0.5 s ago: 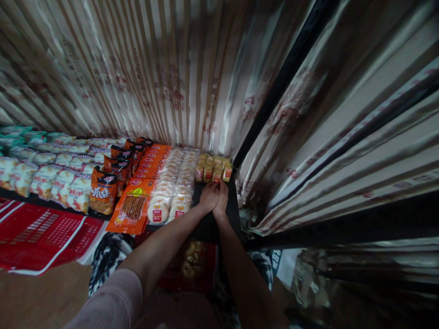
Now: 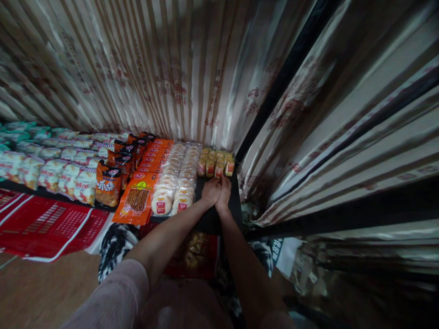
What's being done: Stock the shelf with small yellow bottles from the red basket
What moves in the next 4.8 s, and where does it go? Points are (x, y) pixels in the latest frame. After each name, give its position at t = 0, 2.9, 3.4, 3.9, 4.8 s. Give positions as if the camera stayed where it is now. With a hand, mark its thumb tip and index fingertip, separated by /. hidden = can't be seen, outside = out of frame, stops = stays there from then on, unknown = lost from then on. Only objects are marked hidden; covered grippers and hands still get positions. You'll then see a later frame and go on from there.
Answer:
small yellow bottle with red label: hidden hidden (185, 243) (192, 242) (208, 228)
right hand: (220, 185)/(220, 175) (190, 239)/(189, 233) (191, 243)/(190, 239) (194, 250)/(194, 242) (208, 237)/(212, 225)

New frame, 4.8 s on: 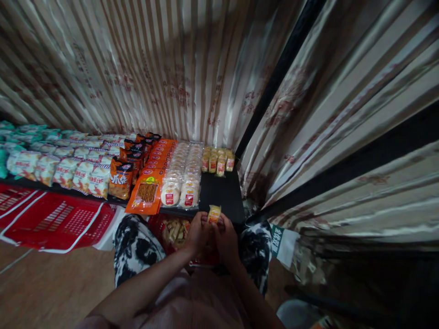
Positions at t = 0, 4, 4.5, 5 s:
small yellow bottle with red label: (214, 215) (222, 166) stops
left hand: (207, 222)/(210, 217) (216, 175)/(217, 173) (216, 176)/(217, 174) (218, 176)/(221, 174)
right hand: (215, 222)/(217, 213) (220, 173)/(228, 166) (220, 170)/(227, 166) (221, 171)/(224, 168)

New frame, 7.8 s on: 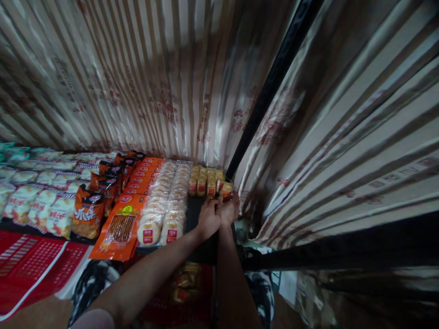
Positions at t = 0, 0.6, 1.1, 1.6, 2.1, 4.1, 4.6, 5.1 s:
small yellow bottle with red label: (226, 189) (221, 189) (219, 188) (221, 187) (220, 186) (212, 191) (213, 195) (224, 189)
right hand: (222, 198)/(233, 193) (219, 196)/(225, 192) (221, 191)/(221, 190) (219, 190)/(224, 187) (218, 189)/(222, 186) (214, 203)/(216, 195) (217, 206)/(219, 198) (214, 207)/(220, 195)

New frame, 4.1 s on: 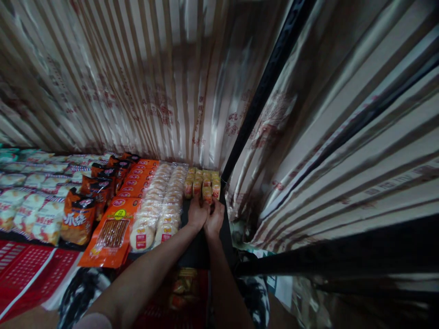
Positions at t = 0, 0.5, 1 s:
small yellow bottle with red label: (207, 194) (209, 197) (219, 192)

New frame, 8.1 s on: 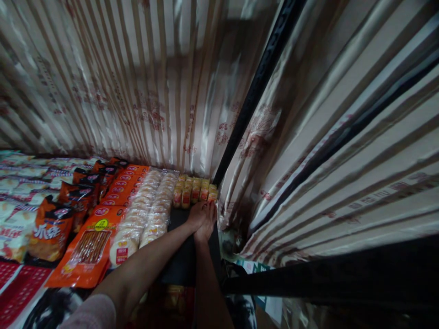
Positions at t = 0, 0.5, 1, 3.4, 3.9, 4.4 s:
small yellow bottle with red label: hidden hidden hidden (145, 305) (146, 306) (151, 320)
left hand: (211, 220)/(220, 208) (212, 219)/(218, 208) (190, 272)/(195, 261) unknown

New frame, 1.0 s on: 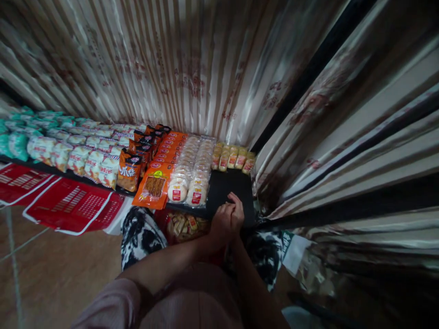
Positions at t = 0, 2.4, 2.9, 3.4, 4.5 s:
small yellow bottle with red label: hidden (192, 233) (195, 232) (201, 239) (230, 202)
right hand: (231, 206)/(228, 196) (195, 239)/(193, 226) (201, 240)/(201, 225) (209, 241)/(205, 223) (230, 209)/(232, 204)

